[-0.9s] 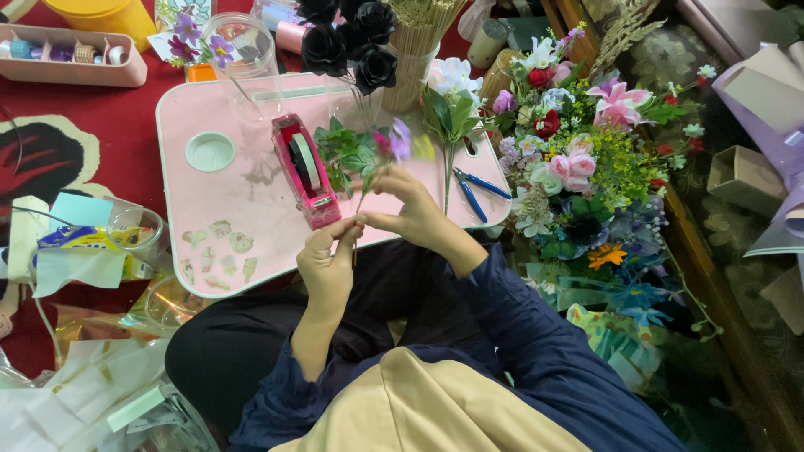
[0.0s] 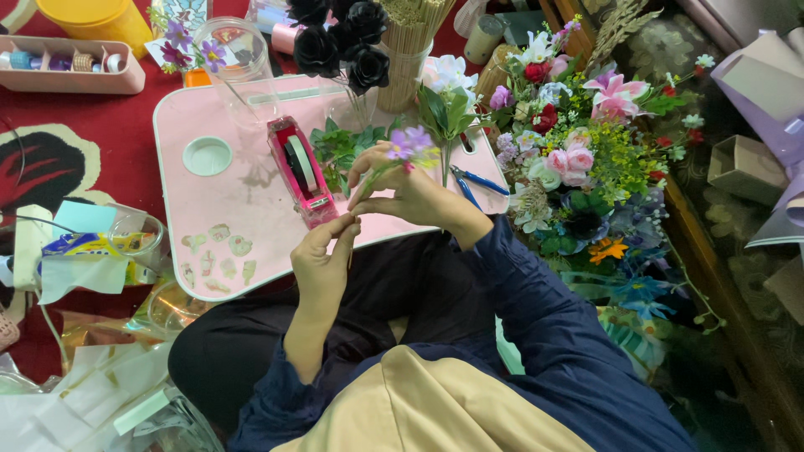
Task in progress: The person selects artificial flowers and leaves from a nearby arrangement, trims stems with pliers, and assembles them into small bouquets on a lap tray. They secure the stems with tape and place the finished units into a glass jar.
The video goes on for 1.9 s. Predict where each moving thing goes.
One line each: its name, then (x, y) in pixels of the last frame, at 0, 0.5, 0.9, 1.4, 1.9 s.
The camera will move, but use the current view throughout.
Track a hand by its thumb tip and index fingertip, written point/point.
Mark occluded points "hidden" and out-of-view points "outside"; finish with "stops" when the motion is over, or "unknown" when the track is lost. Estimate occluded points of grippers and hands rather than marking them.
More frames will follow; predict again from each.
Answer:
purple and magenta artificial flower sprig: (388, 162) (340, 155) (316, 155) (323, 131) (333, 123)
left hand: (359, 228)/(353, 218) (349, 222)/(347, 213) (341, 217)/(336, 209) (348, 219)/(344, 207) (335, 212)/(330, 207)
right hand: (350, 214)/(351, 210) (340, 207)/(343, 189) (329, 204)/(342, 193) (329, 202)/(342, 191) (316, 196)/(335, 188)

